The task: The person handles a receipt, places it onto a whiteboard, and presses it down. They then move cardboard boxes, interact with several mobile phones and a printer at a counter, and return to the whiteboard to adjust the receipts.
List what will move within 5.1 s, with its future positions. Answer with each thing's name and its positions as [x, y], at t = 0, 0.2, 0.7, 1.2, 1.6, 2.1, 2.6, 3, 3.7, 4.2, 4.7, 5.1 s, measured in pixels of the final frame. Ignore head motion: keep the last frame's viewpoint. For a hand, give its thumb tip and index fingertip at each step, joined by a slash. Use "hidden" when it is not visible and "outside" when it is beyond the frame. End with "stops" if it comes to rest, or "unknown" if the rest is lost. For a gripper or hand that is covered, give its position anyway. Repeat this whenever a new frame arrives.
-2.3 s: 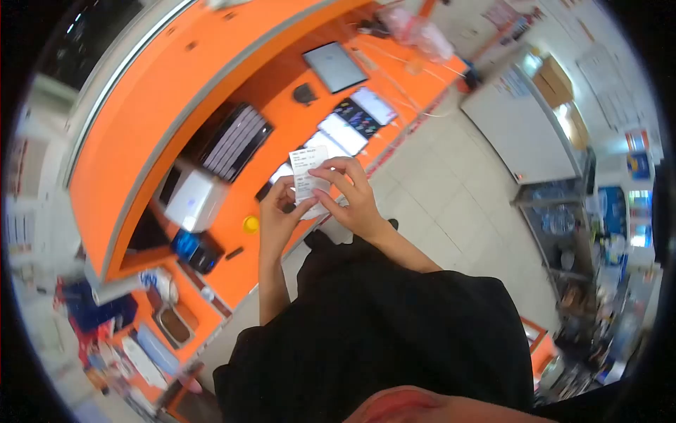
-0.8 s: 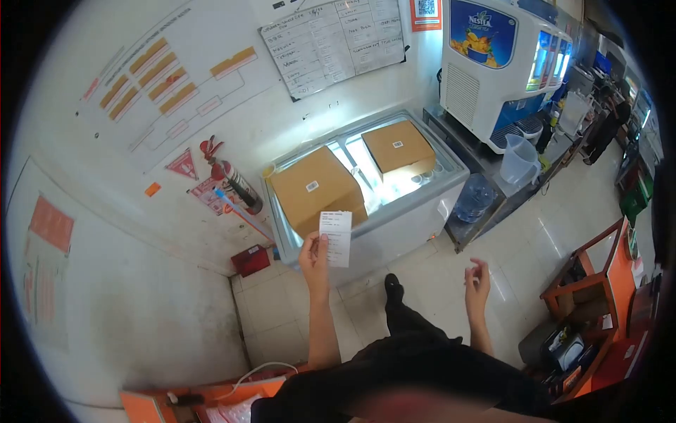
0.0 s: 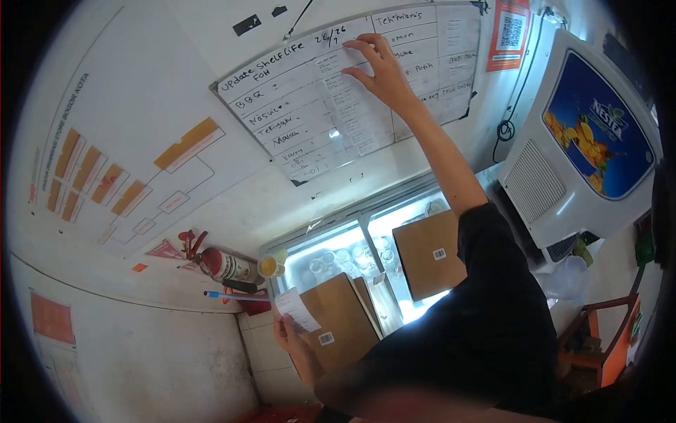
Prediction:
white label backing strip: [297, 311] [292, 286] [302, 275] [300, 277] [324, 197] [326, 168] [328, 141] [330, 121] hidden hidden hidden hidden
old white shelf-life label: [332, 63] [332, 63] [332, 63] [332, 63] [332, 63] [332, 63] [330, 60] [353, 100] [412, 259] [371, 252] [374, 271] [374, 271]
left hand: [285, 316]/[289, 313] [282, 294]/[285, 292] [291, 282]/[292, 278] [289, 283]/[290, 280] [309, 203]/[306, 203] [322, 130]/[322, 130] [325, 126]/[316, 108] [324, 125]/[318, 93] [327, 128]/[319, 97] [328, 128]/[322, 135] [328, 127]/[321, 97] [330, 126]/[322, 104]
right hand: [345, 71]/[346, 46] [345, 67]/[349, 45] [344, 65]/[349, 51] [343, 56]/[346, 52] [342, 62]/[344, 57] [338, 59]/[345, 43] [341, 60]/[350, 48] [357, 101]/[367, 86] [412, 258]/[412, 247] [374, 262]/[373, 252] [325, 83]/[337, 65] [316, 85]/[319, 61]

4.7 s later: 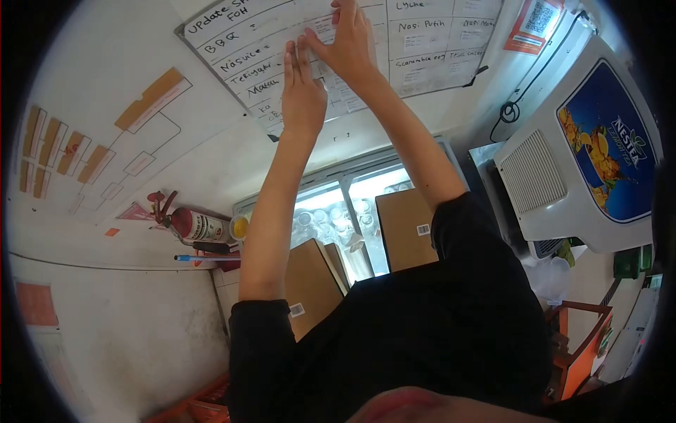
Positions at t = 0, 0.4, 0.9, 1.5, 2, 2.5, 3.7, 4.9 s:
old white shelf-life label: [321, 25] hidden hidden hidden hidden hidden [330, 32] [352, 240]
left hand: [313, 79]/[308, 43] [316, 78]/[309, 52] [315, 78]/[313, 46] [319, 74]/[314, 42] [325, 75]/[314, 41] [314, 78]/[306, 41] [315, 78]/[306, 47] [298, 238]/[300, 234]
right hand: [314, 27]/[333, 7] [303, 29]/[311, 2] [311, 24]/[327, 9] [307, 27]/[319, 22] [313, 27]/[321, 26] [305, 27]/[320, 32] [329, 30]/[338, 36] [351, 251]/[346, 254]

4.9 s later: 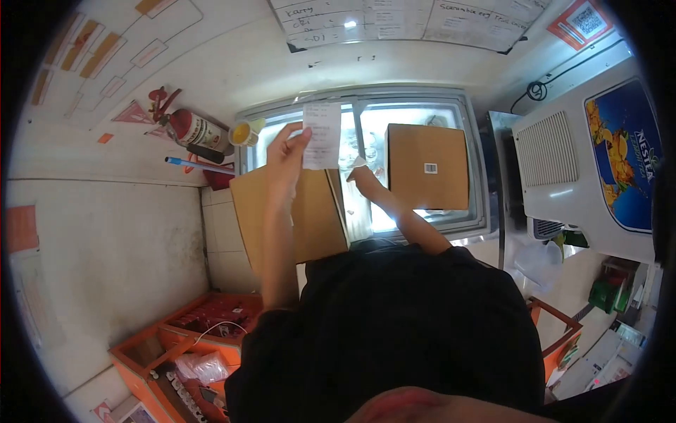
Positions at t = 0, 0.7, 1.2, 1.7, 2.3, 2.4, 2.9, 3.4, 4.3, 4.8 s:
white label backing strip: [321, 135] [347, 149] [344, 158] [382, 112] outside outside outside outside [387, 23] [419, 46]
new white printed label: hidden hidden [457, 111] [401, 82] outside stops
left hand: [309, 131]/[311, 128] [343, 173]/[345, 163] [337, 155]/[340, 154] [387, 95]/[378, 88] outside outside outside outside [391, 19]/outside [404, 96]/[391, 75]
right hand: [353, 174]/[348, 176] [362, 166]/[364, 156] [453, 126]/[480, 125] [409, 96]/[450, 62] outside outside outside outside [409, 1]/outside [422, 87]/[432, 71]

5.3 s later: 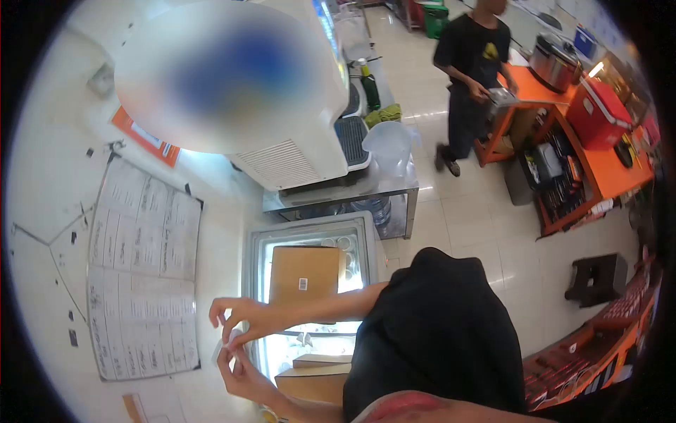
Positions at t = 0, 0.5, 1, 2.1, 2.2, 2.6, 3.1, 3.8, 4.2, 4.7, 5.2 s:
white label backing strip: [224, 347] [233, 354] [226, 367] [123, 339] [120, 340] [123, 333] [125, 321] [124, 315] [124, 331] [124, 327] [129, 323]
new white printed label: hidden [232, 296] [238, 345] [131, 296] [129, 302] [125, 308] stops
left hand: [234, 347]/[225, 345] [254, 363]/[242, 358] [235, 361]/[236, 359] [141, 338]/[126, 331] [139, 335]/[124, 331] [137, 334]/[124, 327] [141, 330]/[127, 318] [140, 328]/[134, 323] [147, 339]/[130, 328] [148, 340]/[132, 333] [147, 334]/[137, 330]
right hand: [234, 348]/[232, 344] [238, 303]/[236, 301] [252, 348]/[241, 352] [128, 298]/[119, 277] [126, 303]/[118, 282] [124, 308]/[117, 285] [122, 306]/[118, 286] [125, 287]/[126, 257] [147, 320]/[137, 307] stops

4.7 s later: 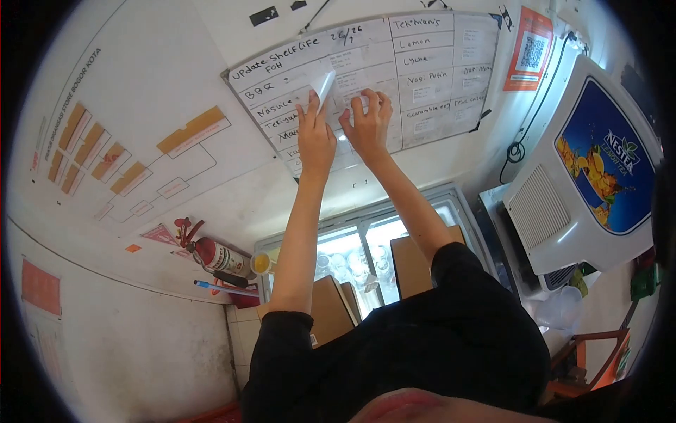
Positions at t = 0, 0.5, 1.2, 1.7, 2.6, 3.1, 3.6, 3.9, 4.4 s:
white label backing strip: [323, 86] [332, 92] [335, 93] [339, 98] [312, 277] [355, 287] [374, 268] [377, 266] [383, 269]
old white shelf-life label: [357, 99] [357, 99] [346, 103] [391, 96] [366, 289] hidden hidden hidden hidden
left hand: [322, 124]/[322, 100] [329, 120]/[329, 105] [330, 120]/[329, 111] [334, 119]/[333, 120] [329, 298]/[297, 265] [363, 304]/[359, 284] [371, 298]/[363, 284] stops
right hand: [349, 112]/[354, 102] [354, 111]/[362, 102] [349, 110]/[354, 107] [398, 106]/[400, 110] [365, 301]/[364, 291] [375, 287]/[388, 261] [382, 292]/[398, 278] stops

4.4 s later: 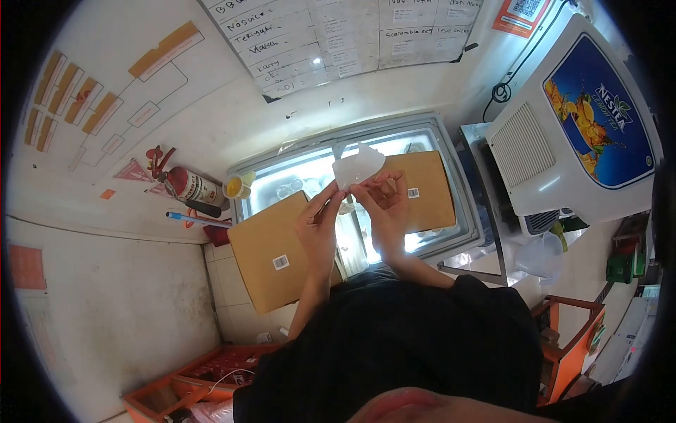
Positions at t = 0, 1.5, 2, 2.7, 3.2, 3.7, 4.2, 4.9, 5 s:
new white printed label: hidden [371, 98] [339, 10] [336, 11] [335, 12] [337, 13] [337, 13] hidden hidden
left hand: [338, 197]/[333, 181] [323, 54]/[323, 26] [315, 50]/[314, 22] [317, 52]/[321, 20] [322, 50]/[330, 16] [318, 48]/[332, 16] [289, 113]/[287, 116] outside outside
right hand: [356, 190]/[376, 178] [384, 82]/[380, 61] [348, 7]/outside [345, 11]/[370, 5] [343, 10]/[369, 6] [360, 9]/[396, 9] [422, 145]/[407, 151] outside outside

